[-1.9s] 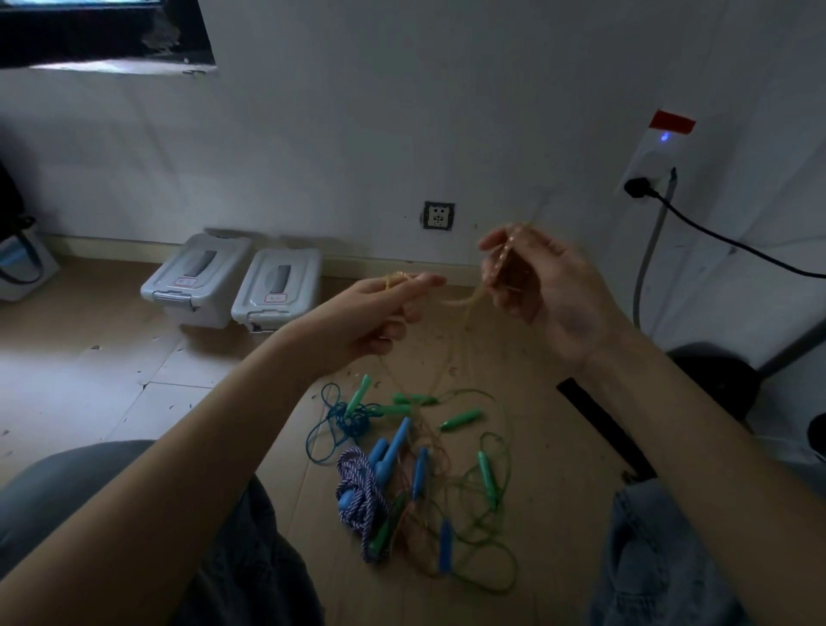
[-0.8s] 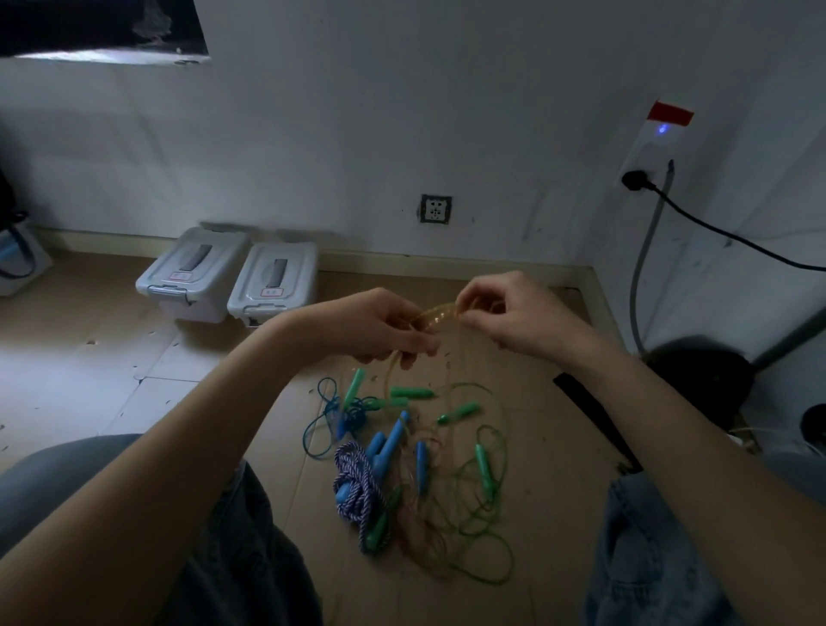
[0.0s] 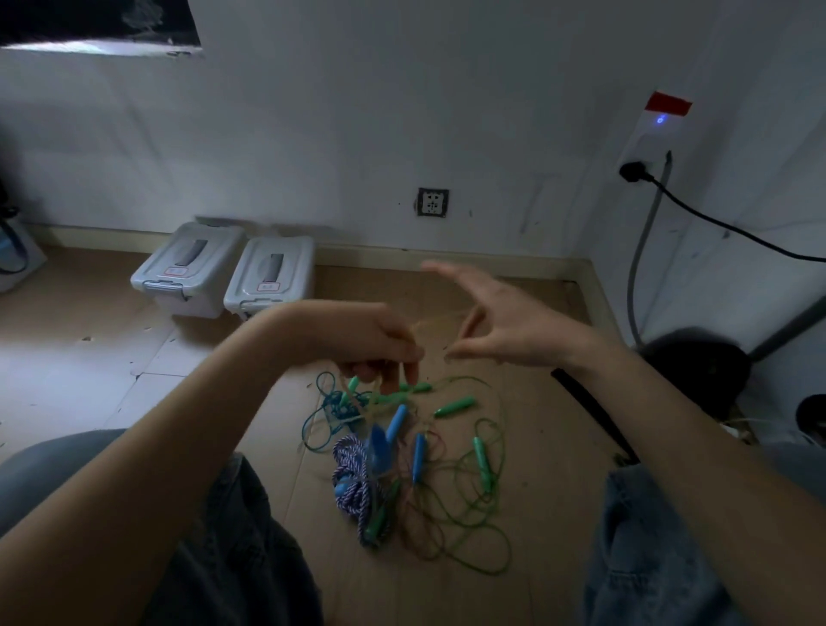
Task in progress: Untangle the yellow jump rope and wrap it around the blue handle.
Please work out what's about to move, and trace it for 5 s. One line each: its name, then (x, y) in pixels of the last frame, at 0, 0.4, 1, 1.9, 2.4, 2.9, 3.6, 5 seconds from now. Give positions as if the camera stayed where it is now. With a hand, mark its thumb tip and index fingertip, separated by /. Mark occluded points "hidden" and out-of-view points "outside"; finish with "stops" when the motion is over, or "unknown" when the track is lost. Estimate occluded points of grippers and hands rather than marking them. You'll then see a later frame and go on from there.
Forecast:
yellow jump rope with blue handles: (394, 387) (372, 387) (334, 394) (330, 395) (377, 407) (387, 362) (415, 314) (435, 292)
left hand: (419, 355)/(410, 383) (413, 367)/(398, 397) (435, 310)/(438, 359) (432, 318)/(426, 355) (433, 338)/(422, 375) (420, 333)/(425, 348) (416, 329)/(427, 329) (432, 320)/(448, 319)
right hand: (445, 355)/(414, 286) (448, 345)/(420, 280) (423, 331)/(422, 327) (422, 330)/(404, 273) (438, 351)/(423, 282) (497, 270)/(495, 270) (452, 290)/(444, 298) (462, 276)/(494, 327)

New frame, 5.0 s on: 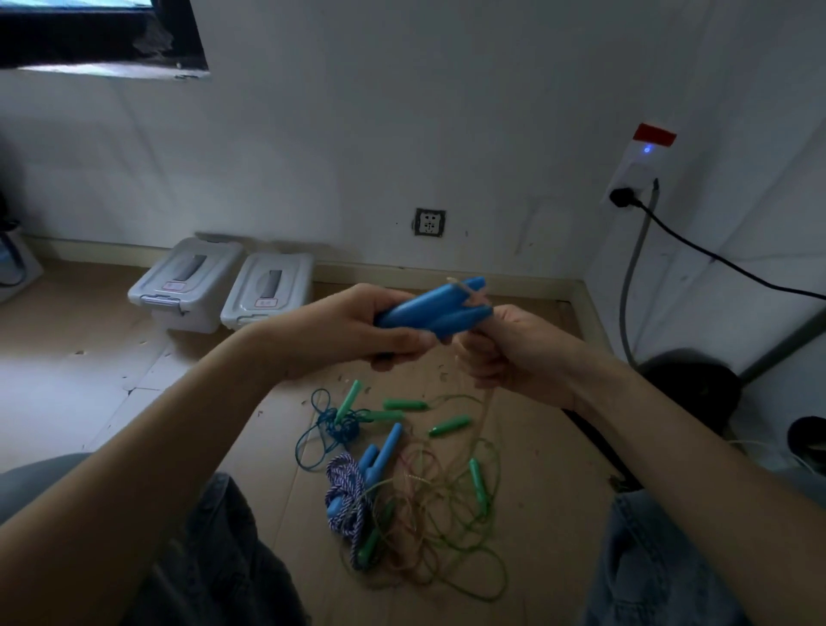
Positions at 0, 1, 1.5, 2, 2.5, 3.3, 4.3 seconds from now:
yellow jump rope with blue handles: (432, 312) (405, 335) (384, 354) (401, 460) (455, 386) (404, 255) (411, 376)
left hand: (430, 340)/(445, 339) (407, 358)/(404, 357) (385, 374)/(382, 378) (396, 479)/(390, 484) (451, 413)/(465, 425) (419, 274)/(426, 267) (415, 386)/(413, 382)
right hand: (459, 298)/(490, 347) (503, 292)/(464, 267) (430, 363)/(438, 372) (428, 462)/(425, 453) (427, 341)/(435, 394) (450, 294)/(454, 336) (488, 300)/(512, 328)

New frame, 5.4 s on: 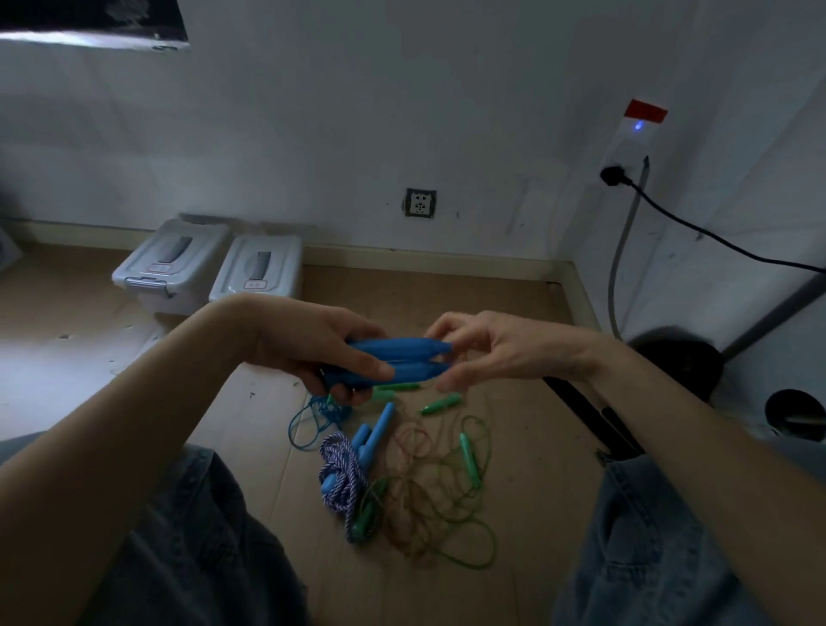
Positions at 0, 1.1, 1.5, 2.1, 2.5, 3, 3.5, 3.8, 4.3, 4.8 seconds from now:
yellow jump rope with blue handles: (394, 359) (446, 381) (448, 299) (411, 290) (425, 410) (433, 284) (388, 379) (461, 386) (404, 346) (454, 350)
left hand: (391, 375)/(403, 374) (443, 407)/(459, 406) (454, 325)/(470, 293) (415, 305)/(419, 293) (418, 424)/(400, 429) (427, 323)/(432, 316) (378, 383)/(371, 377) (453, 408)/(448, 409) (400, 359)/(395, 359) (431, 370)/(455, 371)
right hand: (433, 381)/(432, 384) (406, 348)/(432, 389) (462, 321)/(448, 333) (426, 308)/(426, 335) (409, 380)/(442, 397) (443, 315)/(484, 352) (431, 318)/(470, 343) (434, 345)/(471, 367) (403, 378)/(443, 391) (433, 329)/(454, 341)

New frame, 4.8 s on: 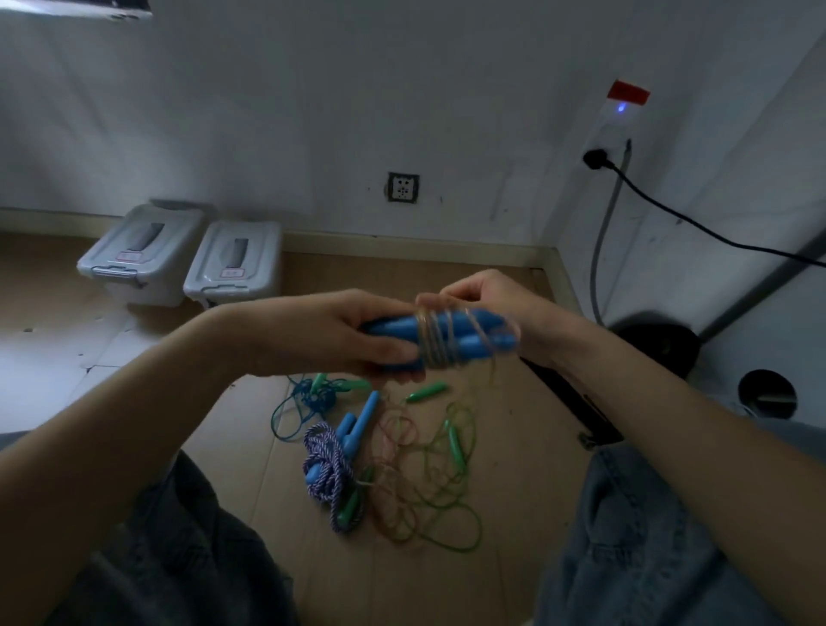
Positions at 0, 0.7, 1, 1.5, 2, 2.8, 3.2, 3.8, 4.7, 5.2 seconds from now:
yellow jump rope with blue handles: (436, 337) (424, 359) (387, 260) (395, 321) (369, 260) (433, 279) (354, 260) (409, 264) (432, 294) (412, 327)
left hand: (412, 357)/(438, 358) (409, 369)/(423, 372) (374, 266)/(385, 273) (392, 322)/(378, 323) (361, 263)/(375, 271) (413, 285)/(430, 277) (345, 255)/(330, 257) (391, 273)/(407, 275) (400, 298)/(425, 302) (400, 327)/(397, 332)
right hand: (414, 315)/(436, 327) (412, 310)/(450, 342) (418, 285)/(445, 339) (399, 316)/(435, 347) (450, 256)/(456, 297) (400, 354)/(386, 310) (385, 325)/(403, 354) (418, 301)/(445, 331) (432, 301)/(449, 326) (408, 297)/(451, 327)

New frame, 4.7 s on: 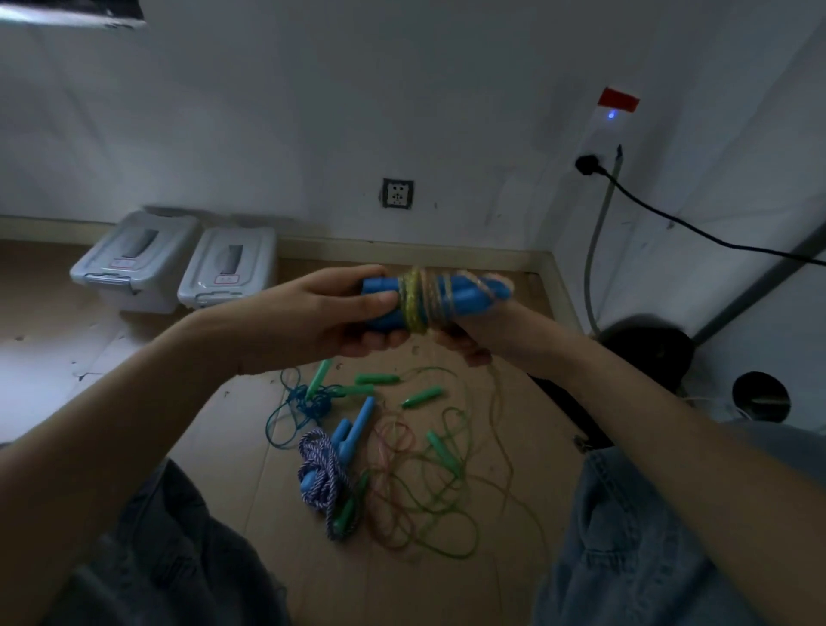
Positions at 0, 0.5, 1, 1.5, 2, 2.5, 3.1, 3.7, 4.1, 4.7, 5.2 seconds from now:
yellow jump rope with blue handles: (423, 299) (403, 332) (434, 282) (421, 354) (356, 262) (416, 316) (368, 249) (383, 318) (382, 309) (393, 316) (395, 300)
left hand: (390, 304)/(416, 308) (392, 333)/(389, 338) (397, 284)/(432, 278) (399, 354)/(398, 360) (338, 266)/(344, 272) (383, 332)/(391, 327) (395, 246)/(388, 224) (408, 275)/(411, 293) (393, 261)/(404, 287) (406, 284)/(409, 308) (421, 298)/(407, 290)
right hand: (424, 306)/(441, 331) (400, 303)/(442, 333) (430, 288)/(463, 339) (431, 276)/(457, 302) (411, 290)/(446, 317) (429, 259)/(443, 293) (402, 282)/(426, 315) (439, 230)/(456, 257) (418, 272)/(408, 276) (415, 287)/(418, 290) (428, 283)/(434, 283)

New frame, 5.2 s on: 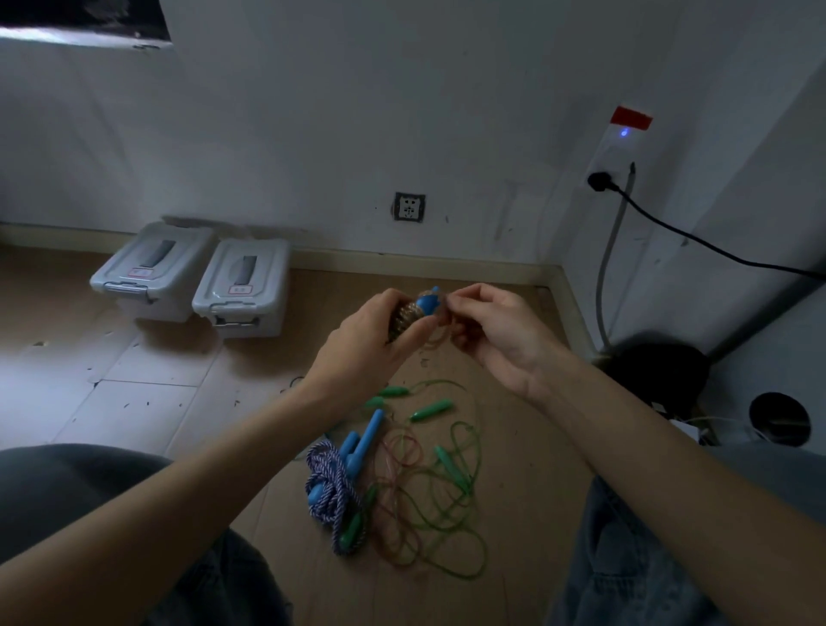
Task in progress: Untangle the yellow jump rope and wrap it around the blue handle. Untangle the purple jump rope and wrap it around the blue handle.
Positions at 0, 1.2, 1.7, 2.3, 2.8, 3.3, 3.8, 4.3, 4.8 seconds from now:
yellow jump rope with blue handles: (409, 316) (407, 324) (418, 369) (400, 401) (426, 368) (398, 364) (421, 344) (410, 351) hidden
purple striped jump rope with blue handles: (333, 480) (333, 480) (333, 480) (333, 480) (333, 480) (333, 480) (333, 480) (345, 455) (409, 323)
left hand: (435, 315)/(421, 307) (415, 348)/(414, 294) (429, 387)/(421, 338) (429, 386)/(389, 406) (446, 366)/(440, 377) (411, 375)/(397, 372) (360, 425)/(351, 403) (334, 420)/(327, 431) (396, 330)/(386, 289)
right hand: (442, 300)/(448, 300) (423, 319)/(420, 304) (436, 306)/(434, 308) (421, 339)/(431, 324) (472, 339)/(483, 320) (405, 369)/(408, 379) (425, 370)/(433, 367) (356, 427)/(354, 432) (401, 307)/(396, 315)

